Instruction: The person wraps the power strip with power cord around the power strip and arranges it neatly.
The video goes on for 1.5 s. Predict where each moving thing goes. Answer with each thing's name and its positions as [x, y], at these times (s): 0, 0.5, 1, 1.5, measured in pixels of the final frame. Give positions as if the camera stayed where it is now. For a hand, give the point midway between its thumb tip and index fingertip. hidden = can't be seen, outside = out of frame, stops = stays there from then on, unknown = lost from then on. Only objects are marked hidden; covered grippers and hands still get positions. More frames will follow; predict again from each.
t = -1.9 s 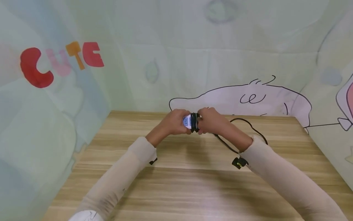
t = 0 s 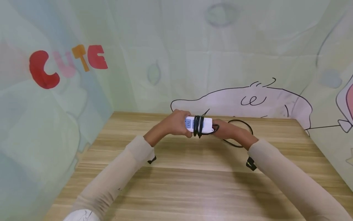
right hand: [197, 130] [200, 126] [195, 117] unknown

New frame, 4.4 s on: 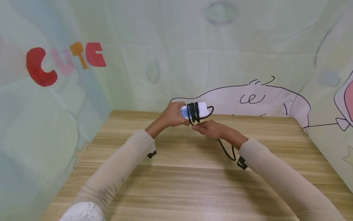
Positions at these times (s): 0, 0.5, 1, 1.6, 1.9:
white power strip with black cord: [193, 111] [193, 112] [200, 124] [204, 128] [203, 128]
left hand: [181, 118] [182, 119] [187, 128] stops
right hand: [188, 128] [198, 131] [202, 122] [198, 115] [195, 115]

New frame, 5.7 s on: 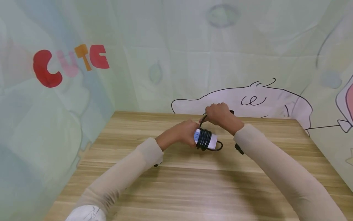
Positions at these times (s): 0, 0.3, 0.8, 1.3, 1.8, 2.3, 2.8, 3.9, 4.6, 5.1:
white power strip with black cord: [205, 139] [204, 136] [198, 129] [197, 120] [196, 122] [196, 125] [197, 134] [199, 129] stops
left hand: [188, 140] [188, 138] [187, 135] [187, 134] [187, 133] [187, 133] [187, 139] [187, 128] stops
right hand: [200, 120] [199, 118] [192, 120] [190, 128] [191, 136] [197, 133] [196, 135] [198, 136] [198, 138] [197, 134]

